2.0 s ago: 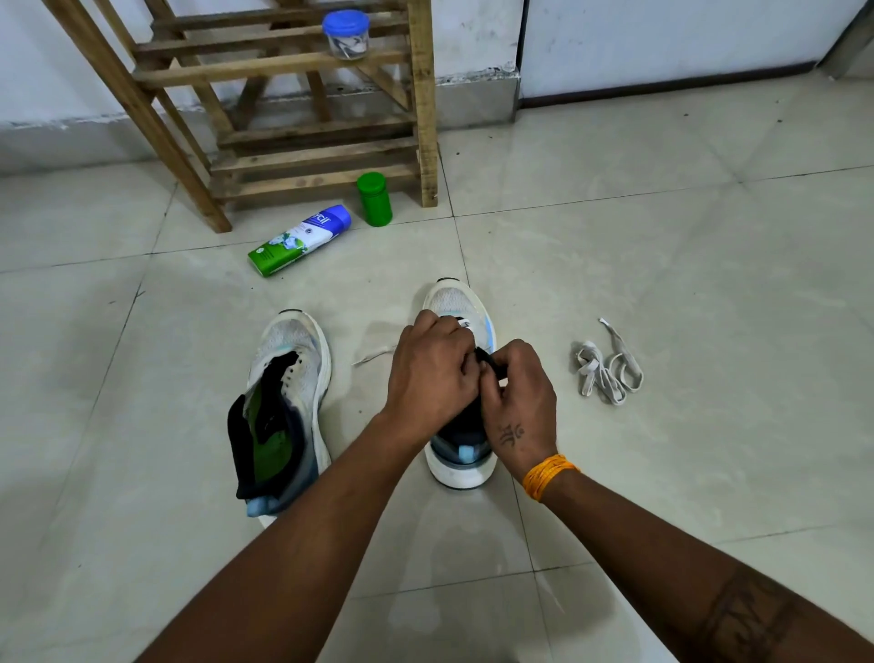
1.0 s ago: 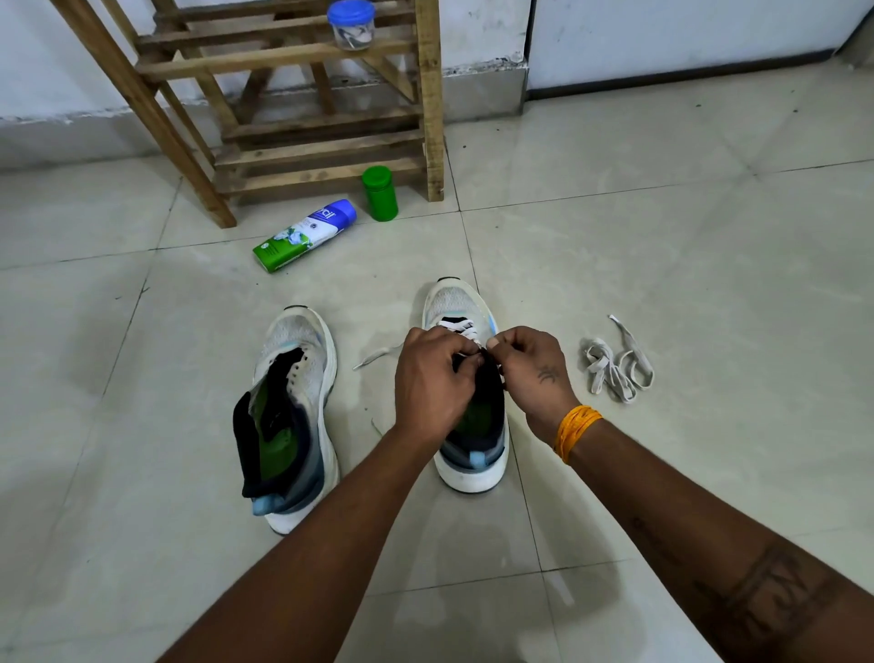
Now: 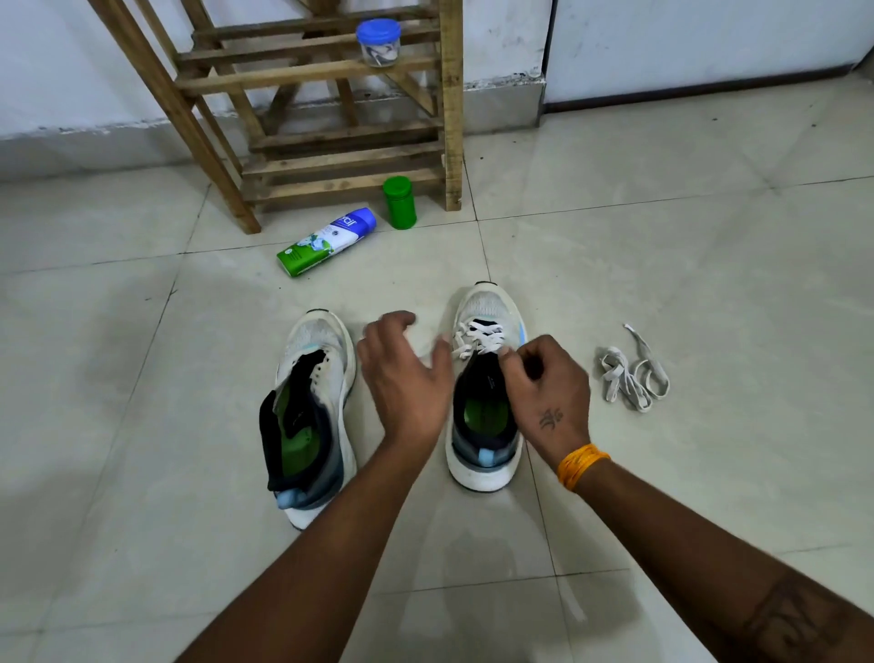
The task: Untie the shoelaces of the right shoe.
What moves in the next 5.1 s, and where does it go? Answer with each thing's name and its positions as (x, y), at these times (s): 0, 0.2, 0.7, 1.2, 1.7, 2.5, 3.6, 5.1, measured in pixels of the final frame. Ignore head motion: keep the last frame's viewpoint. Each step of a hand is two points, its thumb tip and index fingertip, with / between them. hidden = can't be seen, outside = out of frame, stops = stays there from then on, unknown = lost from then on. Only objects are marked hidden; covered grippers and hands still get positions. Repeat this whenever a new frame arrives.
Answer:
white shoelace: (479, 338) (474, 337) (479, 337) (462, 332) (466, 342) (461, 336) (475, 328) (480, 331)
left hand: (448, 342)/(425, 335) (471, 364)/(458, 368) (446, 363)/(439, 380) (448, 365)/(441, 378) (452, 367)/(443, 378) (451, 366)/(442, 378) (450, 356)/(449, 345) (464, 356)/(462, 345)
right hand: (510, 344)/(522, 362) (487, 345)/(486, 346) (525, 325)/(532, 324) (475, 366)/(480, 360) (482, 353)/(477, 337) (474, 359)/(485, 358) (465, 352)/(465, 358) (493, 364)/(506, 358)

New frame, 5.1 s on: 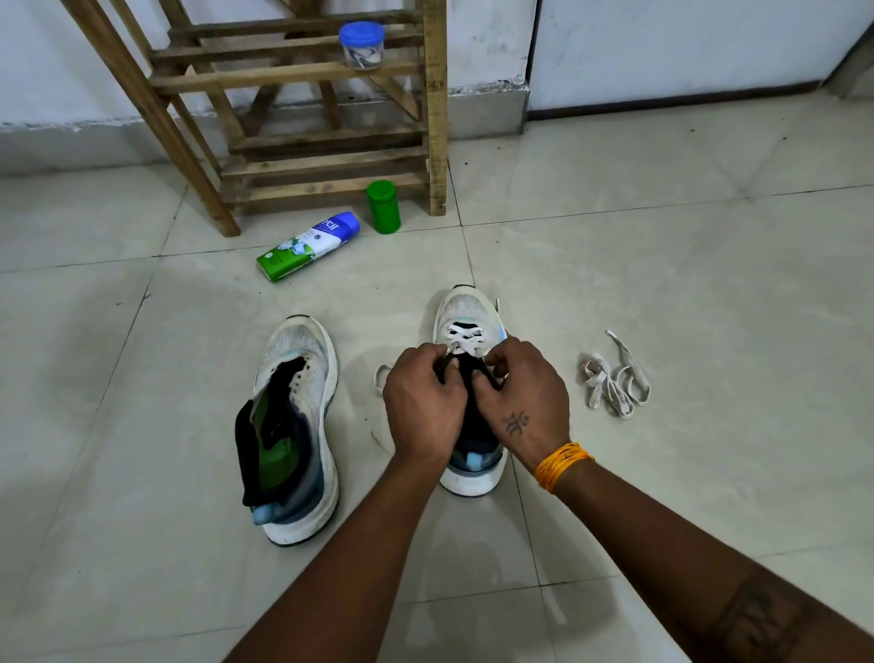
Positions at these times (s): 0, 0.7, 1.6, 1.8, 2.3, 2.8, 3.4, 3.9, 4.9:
white shoelace: (464, 338) (457, 334) (474, 340) (492, 355) (473, 336) (474, 341) (480, 338) (468, 338) (462, 341)
left hand: (448, 363)/(446, 351) (443, 361)/(440, 351) (462, 355)/(464, 338) (456, 361)/(466, 351) (459, 351)/(464, 349) (466, 351)/(466, 333) (452, 327)/(451, 323) (440, 341)/(433, 349) (453, 358)/(446, 335)
right hand: (477, 371)/(490, 365) (464, 356)/(457, 354) (513, 346)/(513, 354) (514, 359)/(514, 367) (482, 378)/(490, 369) (494, 363)/(505, 369) (505, 363)/(516, 371) (496, 362)/(506, 372) (494, 366)/(503, 375)

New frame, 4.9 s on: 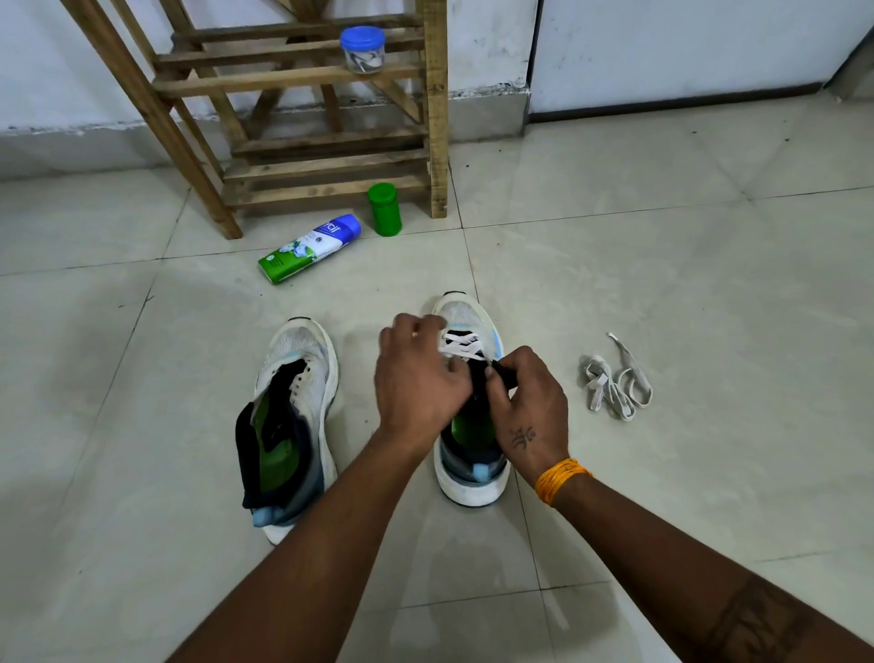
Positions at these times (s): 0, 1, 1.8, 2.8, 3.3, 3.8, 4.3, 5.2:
white shoelace: (462, 344) (453, 349) (447, 352) (428, 356) (446, 348) (449, 348) (439, 351) (454, 351)
left hand: (453, 361)/(446, 338) (445, 363)/(419, 368) (425, 369)/(421, 384) (425, 373)/(422, 386) (426, 372)/(423, 386) (427, 371)/(426, 384) (426, 372)/(424, 384) (446, 365)/(437, 366)
right hand: (493, 370)/(503, 379) (470, 357)/(473, 360) (457, 357)/(455, 347) (448, 361)/(449, 354) (459, 349)/(453, 328) (474, 342)/(474, 327) (442, 363)/(449, 358) (459, 367)/(454, 370)

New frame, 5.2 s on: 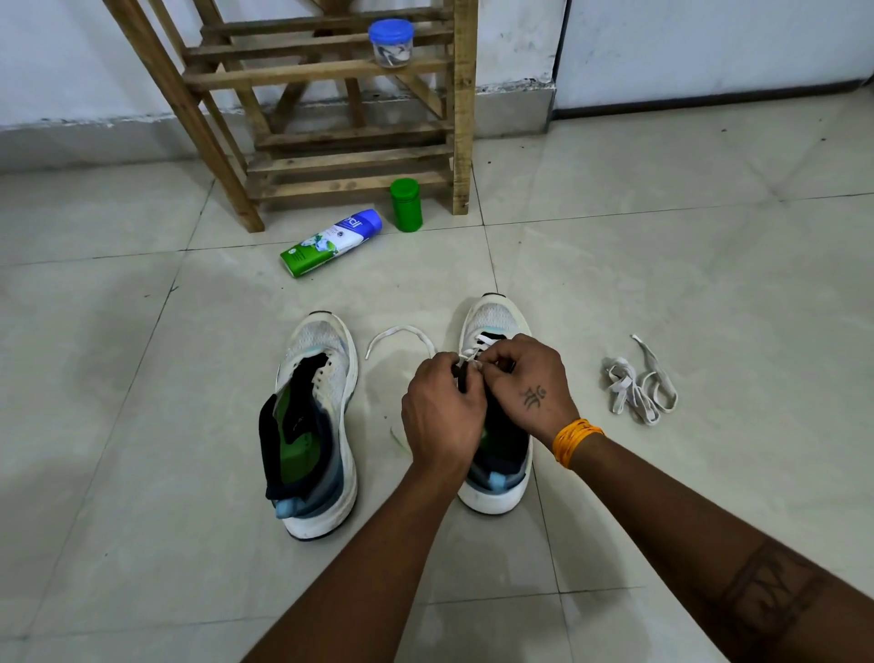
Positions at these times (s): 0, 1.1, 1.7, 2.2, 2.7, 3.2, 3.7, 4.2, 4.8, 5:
white shoelace: (477, 349) (483, 341) (505, 358) (493, 349) (478, 351) (507, 357) (500, 356) (477, 350) stops
left hand: (469, 363)/(459, 363) (451, 357)/(456, 369) (490, 357)/(487, 365) (477, 347)/(478, 330) (418, 333)/(414, 336) (490, 352)/(489, 351) (494, 359)/(493, 356) (460, 337)/(460, 325) (446, 341)/(434, 345) (468, 350)/(441, 342)
right hand: (482, 365)/(476, 368) (521, 338)/(516, 341) (516, 370)/(516, 364) (519, 370)/(520, 365) (521, 372)/(522, 367) (518, 369)/(519, 368) (515, 370)/(516, 367) (512, 372)/(512, 367) (517, 376)/(521, 372) (508, 366)/(512, 371)

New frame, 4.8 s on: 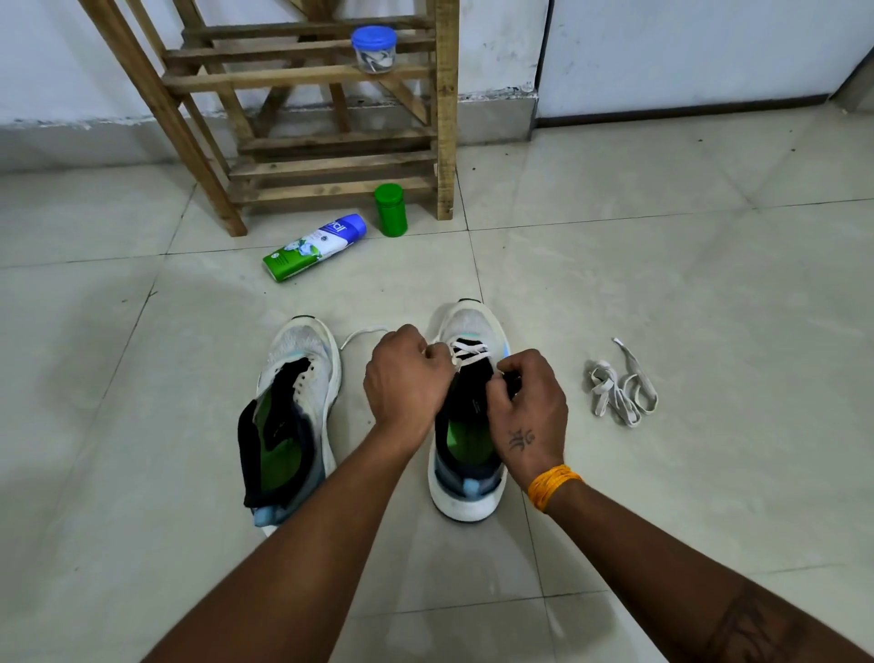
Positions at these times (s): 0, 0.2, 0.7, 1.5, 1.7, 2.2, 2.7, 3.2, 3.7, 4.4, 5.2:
white shoelace: (467, 351) (463, 352) (435, 352) (428, 356) (453, 351) (452, 352) (450, 353) (442, 351) (475, 350) (457, 345) (452, 349)
left hand: (428, 344)/(416, 348) (450, 353)/(422, 345) (431, 376)/(426, 380) (433, 378)/(428, 381) (428, 378)/(425, 382) (429, 378)/(426, 381) (430, 378)/(425, 381) (428, 380)/(423, 383) (457, 354)/(462, 349) (411, 336)/(417, 349) (392, 328)/(392, 341)
right hand: (499, 379)/(502, 374) (489, 368)/(493, 374) (467, 346)/(473, 350) (456, 358)/(468, 356) (521, 326)/(534, 329) (516, 333)/(527, 334) (494, 338)/(507, 338) (488, 339)/(499, 339) (471, 383)/(478, 368) (509, 370)/(505, 367) (508, 371)/(504, 369)

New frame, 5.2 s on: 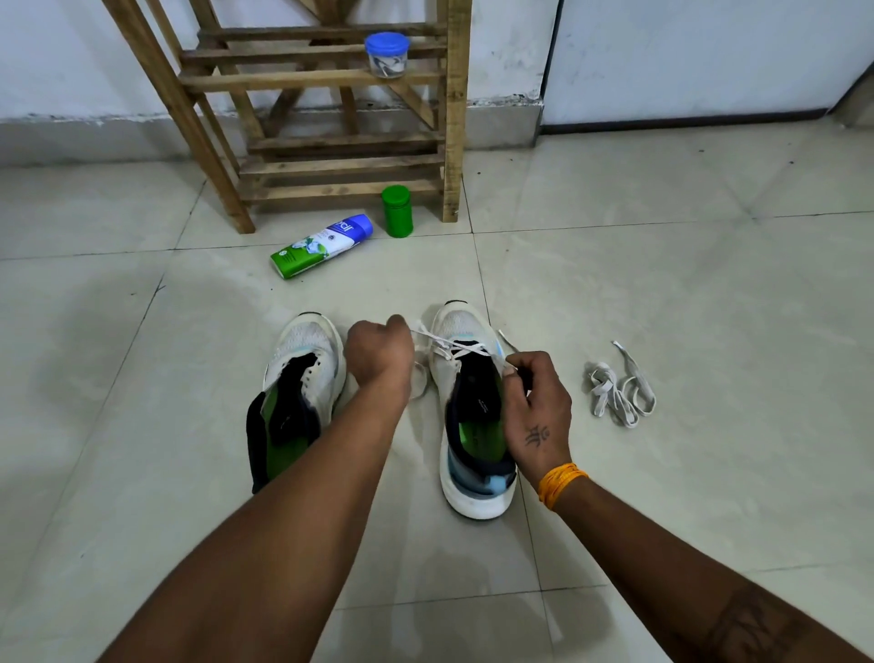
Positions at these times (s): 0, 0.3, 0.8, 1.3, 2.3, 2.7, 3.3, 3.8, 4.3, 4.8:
white shoelace: (457, 349) (485, 358) (453, 348) (462, 352) (427, 354) (428, 353) (431, 353) (445, 347) stops
left hand: (399, 327)/(399, 339) (484, 362)/(481, 354) (411, 321)/(401, 317) (431, 335)/(431, 336) (445, 377)/(437, 381) (441, 375)/(435, 380) (443, 374)/(437, 381) (441, 376)/(436, 381) stops
right hand: (512, 371)/(509, 368) (506, 369)/(504, 368) (506, 370)/(504, 370) (506, 370)/(503, 371) (457, 356)/(458, 353) (454, 355)/(458, 347) (465, 353)/(459, 339) (476, 344)/(474, 322) (485, 328)/(481, 312) (468, 350)/(467, 339)

